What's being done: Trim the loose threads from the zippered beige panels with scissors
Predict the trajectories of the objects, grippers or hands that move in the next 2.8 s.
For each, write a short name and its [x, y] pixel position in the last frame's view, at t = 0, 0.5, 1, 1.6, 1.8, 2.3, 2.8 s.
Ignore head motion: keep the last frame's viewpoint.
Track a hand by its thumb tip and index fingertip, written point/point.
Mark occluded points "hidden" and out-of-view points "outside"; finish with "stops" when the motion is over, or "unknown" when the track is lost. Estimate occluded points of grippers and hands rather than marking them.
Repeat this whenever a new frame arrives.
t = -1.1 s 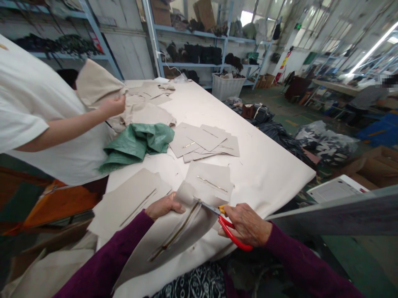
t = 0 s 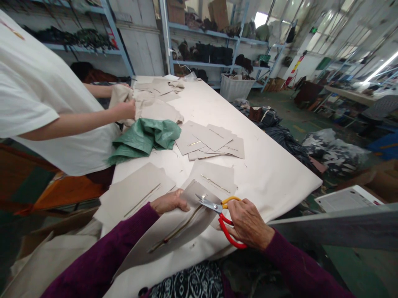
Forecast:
scissors with red and yellow handles: [222, 211] [236, 191] [228, 189] [212, 243] [204, 271] [195, 262] [198, 260]
beige zippered fabric panel: [173, 228] [177, 229] [183, 233] [177, 217] [176, 215] [177, 220] [179, 221]
left hand: [187, 209]/[192, 201] [189, 214]/[197, 205] [184, 221]/[190, 218] [179, 207]/[183, 205] [179, 202]/[182, 201] [182, 205]/[186, 203] [186, 206]/[189, 203]
right hand: [219, 221]/[229, 213] [224, 200]/[229, 202] [217, 197]/[223, 196] unknown

